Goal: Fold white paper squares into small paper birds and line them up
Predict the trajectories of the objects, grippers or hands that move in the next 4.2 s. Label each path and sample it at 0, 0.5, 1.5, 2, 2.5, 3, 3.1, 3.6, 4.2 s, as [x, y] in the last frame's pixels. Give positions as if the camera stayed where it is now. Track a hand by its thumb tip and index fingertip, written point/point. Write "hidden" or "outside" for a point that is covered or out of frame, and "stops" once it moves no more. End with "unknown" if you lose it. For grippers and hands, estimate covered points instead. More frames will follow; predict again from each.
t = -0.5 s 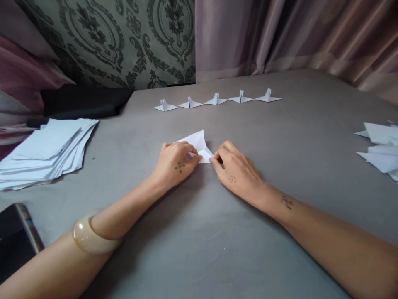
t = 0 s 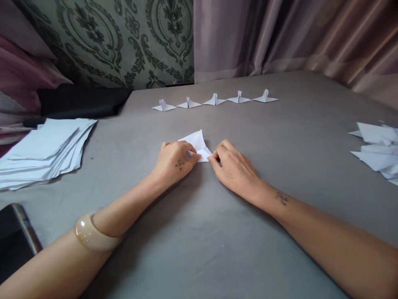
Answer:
left hand: [199, 155]/[196, 158] [199, 156]/[195, 156] [197, 156]/[190, 161] [184, 161]/[186, 164] [193, 163]/[192, 160] [188, 158]/[194, 158] [190, 154]/[195, 149] [194, 159]/[199, 162] [186, 169]/[198, 170]
right hand: [213, 156]/[215, 161] [216, 158]/[221, 159] [208, 172]/[203, 167] [209, 171]/[201, 166] [209, 173]/[199, 164] [209, 173]/[200, 164] [209, 172]/[200, 164] [210, 170]/[200, 166] [211, 158]/[216, 165]

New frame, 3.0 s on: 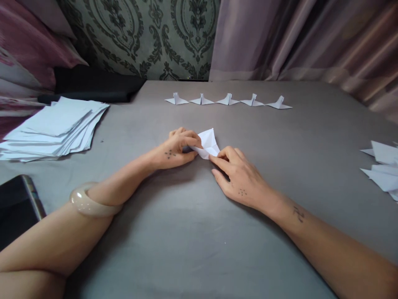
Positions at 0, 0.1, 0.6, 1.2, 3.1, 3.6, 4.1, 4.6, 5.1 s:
partly folded white paper square: [206, 145] [208, 144] [209, 143] [209, 144] hidden [209, 144] [206, 132] [211, 152] [209, 150]
left hand: [198, 153]/[203, 154] [200, 150]/[205, 146] [204, 155]/[207, 159] [195, 164]/[206, 167] unknown
right hand: [217, 170]/[208, 161] [217, 170]/[208, 161] [219, 168]/[208, 163] [220, 156]/[225, 164] [238, 163]/[229, 167] [221, 157]/[223, 157] [227, 154]/[218, 154] [224, 167]/[222, 168] [225, 164]/[225, 168]

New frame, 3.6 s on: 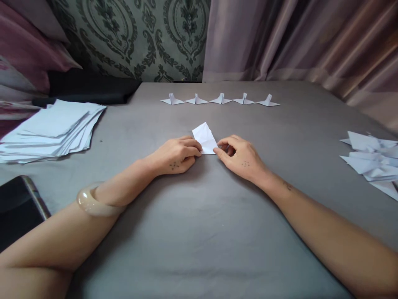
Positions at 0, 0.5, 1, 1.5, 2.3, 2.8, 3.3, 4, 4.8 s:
partly folded white paper square: [205, 139] [201, 127] [207, 146] [205, 144] [208, 145] [207, 144] [205, 145] [206, 145] [210, 144]
left hand: [192, 155]/[201, 160] [199, 146]/[198, 133] [207, 160]/[200, 161] [209, 155]/[201, 160] [208, 154]/[203, 157] [208, 153]/[204, 157] [204, 158]/[199, 157] [201, 155]/[203, 156] [206, 157]/[208, 160]
right hand: [216, 150]/[218, 150] [221, 146]/[214, 148] [220, 159]/[218, 161] [221, 157]/[221, 161] [226, 156]/[226, 157] [228, 159]/[217, 160] [224, 166]/[214, 169] [224, 166]/[211, 163] [224, 164]/[212, 167]

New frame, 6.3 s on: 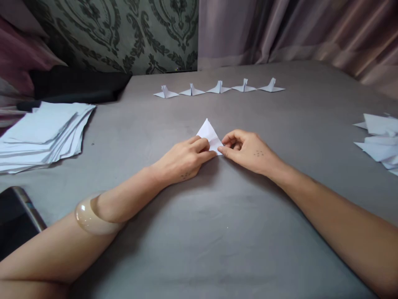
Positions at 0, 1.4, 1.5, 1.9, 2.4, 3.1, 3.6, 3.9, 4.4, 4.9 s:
left hand: [204, 155]/[217, 156] [210, 149]/[205, 154] [210, 149]/[206, 153] [210, 151]/[205, 154] [208, 153]/[203, 152] [207, 150]/[207, 146] [201, 153]/[207, 155] [198, 155]/[208, 157] [199, 160]/[208, 160] [203, 159]/[216, 156]
right hand: [220, 148]/[223, 146] [224, 150]/[223, 153] [224, 150]/[224, 152] [231, 150]/[228, 146] [228, 158]/[214, 158] [224, 158]/[211, 158] [227, 158]/[211, 158] [226, 156]/[214, 158] [221, 149]/[224, 155] [230, 128]/[230, 142]

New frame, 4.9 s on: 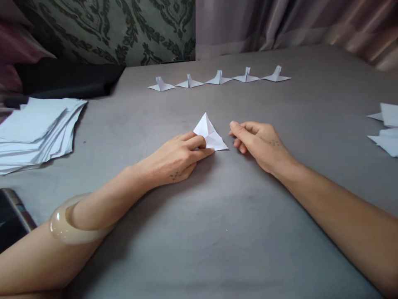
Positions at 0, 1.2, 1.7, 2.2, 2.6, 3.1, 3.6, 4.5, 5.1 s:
partly folded white paper square: [209, 135] [211, 137] [209, 117] [203, 131] [208, 134] [210, 137] [209, 141] [206, 153] [208, 146]
left hand: [201, 157]/[215, 153] [203, 145]/[203, 136] [191, 119]/[187, 128] [194, 130]/[190, 132] [203, 138]/[199, 132] [208, 144]/[204, 136] [205, 142]/[203, 142] [211, 147]/[203, 136] [216, 148]/[211, 139]
right hand: [230, 122]/[231, 138] [228, 134]/[221, 131] [248, 120]/[240, 115] [220, 138]/[216, 131] [224, 132]/[218, 127] [219, 135]/[216, 131] [216, 138]/[216, 138] [210, 148]/[207, 143] [213, 147]/[208, 148]

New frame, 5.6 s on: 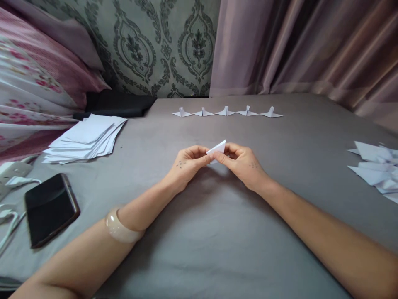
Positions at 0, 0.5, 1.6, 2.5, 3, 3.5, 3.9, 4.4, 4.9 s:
partly folded white paper square: [217, 150] [220, 157] [202, 150] [204, 153] [204, 148] [203, 150] [203, 153] [207, 155] [206, 158]
left hand: [217, 156]/[213, 156] [221, 159]/[215, 162] [208, 146]/[205, 151] [194, 134]/[203, 157] [203, 148]/[200, 157] [202, 148]/[201, 158] [205, 154]/[202, 157] [202, 154]/[202, 157] [201, 159]/[204, 156]
right hand: [213, 154]/[213, 154] [221, 143]/[217, 148] [205, 154]/[208, 158] [207, 155]/[210, 159] [215, 135]/[211, 152] [206, 151]/[207, 156] [204, 154]/[205, 156] [214, 153]/[209, 158] [215, 160]/[209, 156]

